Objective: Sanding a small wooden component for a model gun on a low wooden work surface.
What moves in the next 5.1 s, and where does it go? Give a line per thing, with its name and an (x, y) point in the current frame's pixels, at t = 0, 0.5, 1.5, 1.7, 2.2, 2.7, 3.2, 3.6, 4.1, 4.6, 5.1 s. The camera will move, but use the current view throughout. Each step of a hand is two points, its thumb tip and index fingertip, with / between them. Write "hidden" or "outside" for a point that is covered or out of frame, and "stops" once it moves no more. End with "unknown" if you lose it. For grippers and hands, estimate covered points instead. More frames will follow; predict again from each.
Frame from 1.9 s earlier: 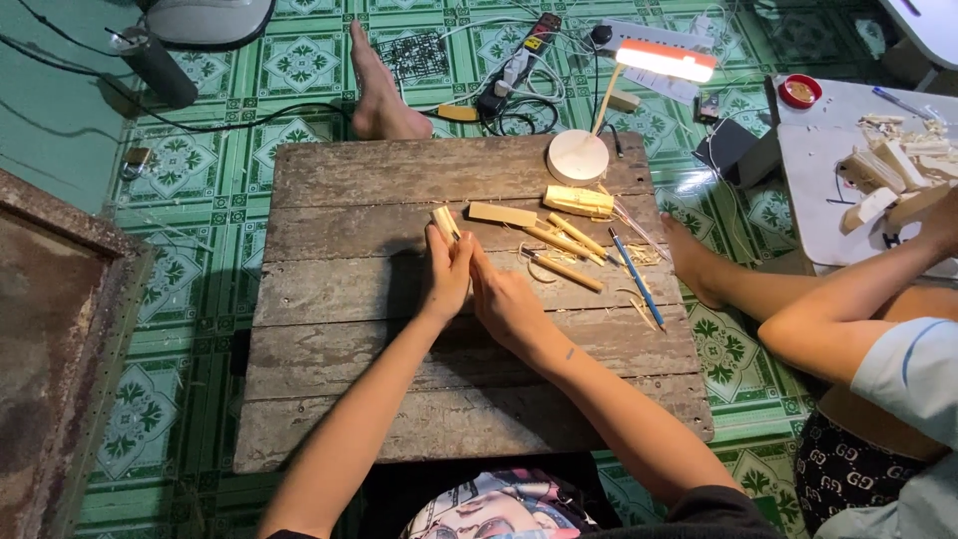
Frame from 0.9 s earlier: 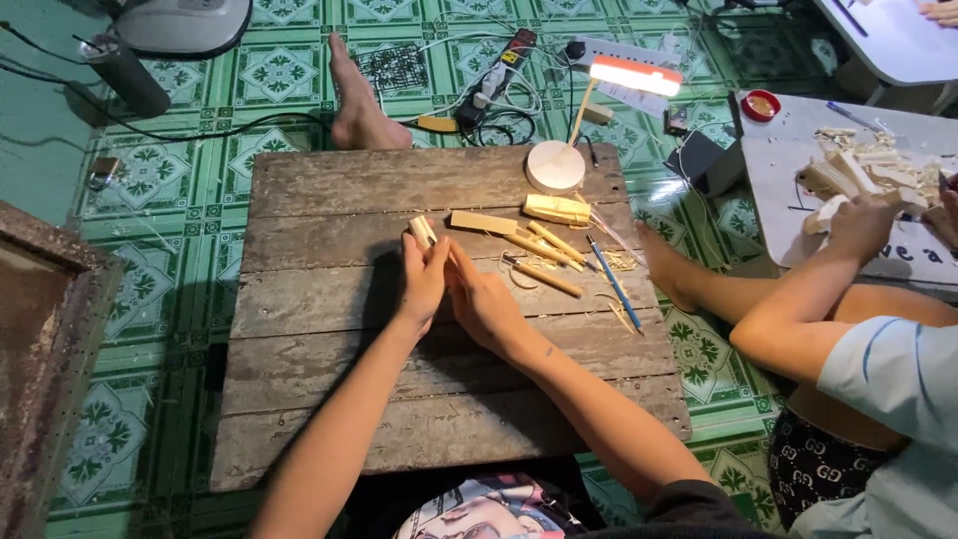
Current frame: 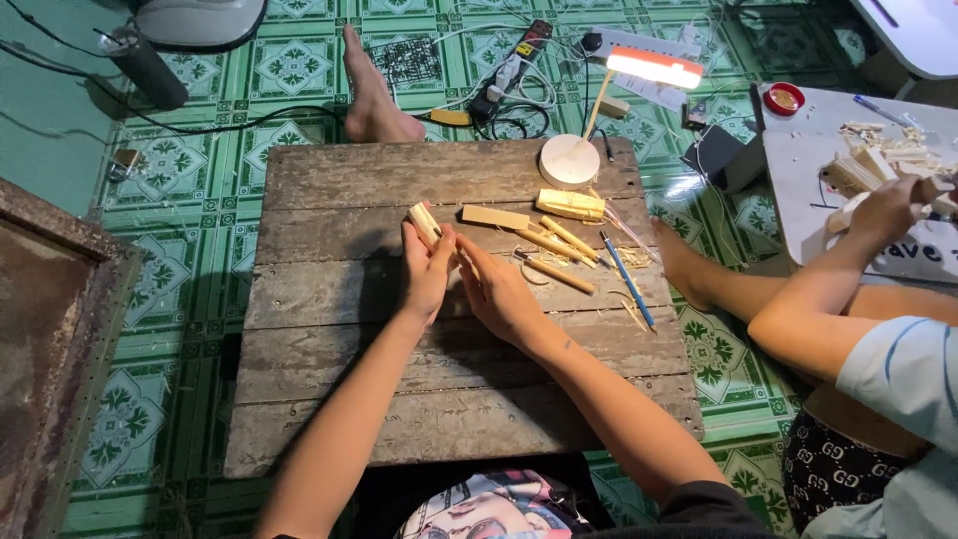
small pale grooved wooden piece: (425, 226) (425, 227) (431, 229) (431, 231) (440, 229) stops
left hand: (454, 225)/(433, 213) (461, 234)/(431, 204) (467, 239)/(444, 217) (464, 236)/(442, 218) (458, 229)/(457, 231) (472, 223)/(437, 223) (466, 234)/(453, 226) (470, 223)/(442, 221) (468, 222)/(440, 224) (465, 225)/(455, 218) (470, 225)/(440, 217)
right hand: (462, 272)/(452, 234) (469, 275)/(455, 233) (477, 275)/(457, 247) (473, 273)/(455, 246) (462, 290)/(456, 239) (466, 280)/(457, 240) (469, 288)/(454, 242) (466, 298)/(457, 237) (464, 300)/(462, 238) (470, 272)/(455, 241) (463, 271)/(449, 230)

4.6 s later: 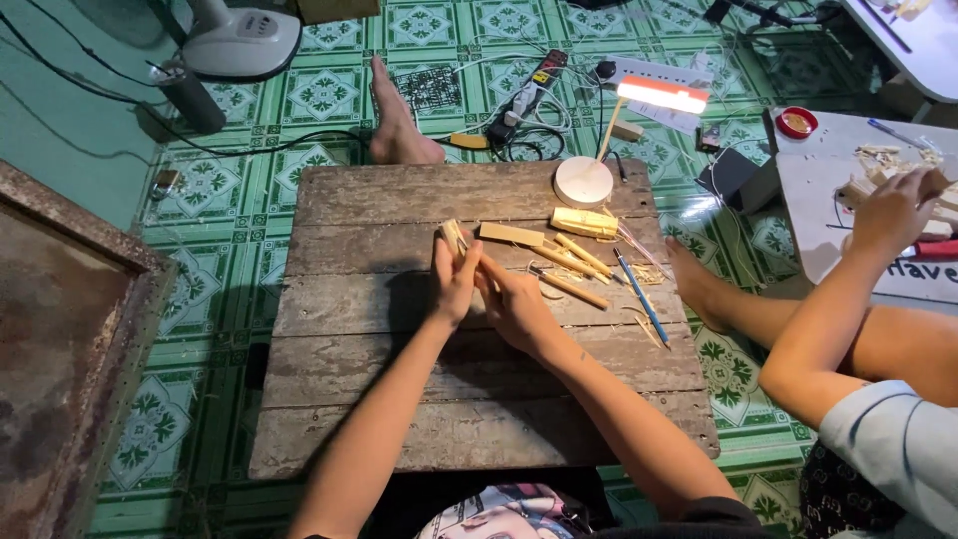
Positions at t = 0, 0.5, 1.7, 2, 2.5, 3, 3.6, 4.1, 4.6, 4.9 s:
small pale grooved wooden piece: (455, 241) (458, 244) (466, 238) (465, 244) (466, 246) (468, 248) (470, 247) (476, 243) stops
left hand: (480, 239)/(469, 233) (484, 239)/(455, 232) (494, 241)/(484, 239) (495, 242)/(486, 236) (496, 250)/(485, 238) (499, 249)/(489, 241) (500, 245)/(489, 237) (498, 239)/(465, 236) (498, 236)/(475, 239) (501, 237)/(479, 242)
right hand: (484, 283)/(470, 253) (478, 282)/(465, 242) (480, 276)/(473, 234) (482, 279)/(476, 239) (486, 285)/(476, 243) (494, 289)/(484, 256) (494, 288)/(482, 259) (491, 292)/(485, 242) (490, 300)/(487, 245) (494, 299)/(492, 244)

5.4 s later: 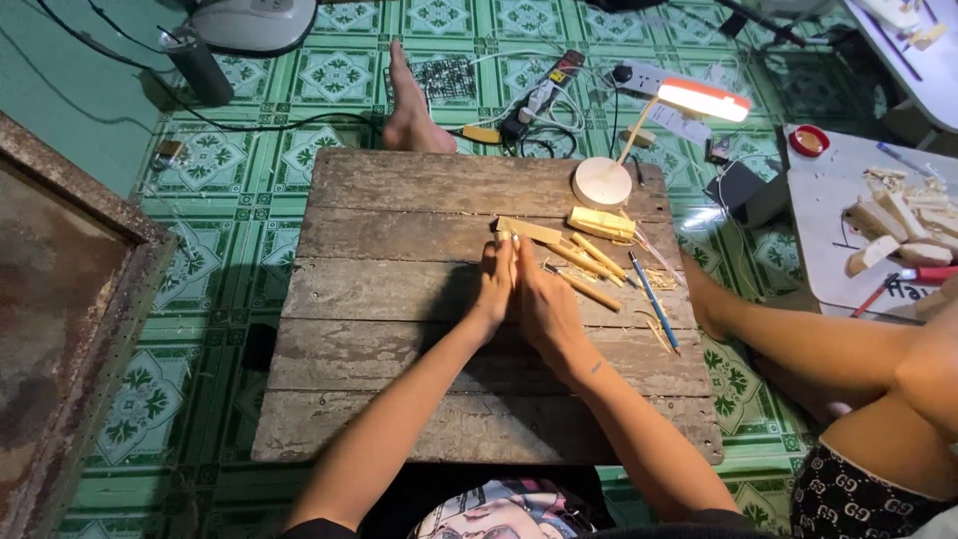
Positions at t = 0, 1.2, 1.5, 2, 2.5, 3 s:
small pale grooved wooden piece: (506, 247) (495, 318) (495, 317) (493, 316) (492, 314) (488, 309)
left hand: (512, 241)/(517, 255) (504, 362)/(485, 302) (507, 357)/(491, 305) (501, 361)/(488, 304) (502, 355)/(488, 307) (485, 355)/(485, 307)
right hand: (521, 285)/(524, 234) (528, 376)/(521, 338) (523, 379)/(515, 336) (526, 398)/(517, 338) (521, 396)/(512, 337) (512, 358)/(502, 304)

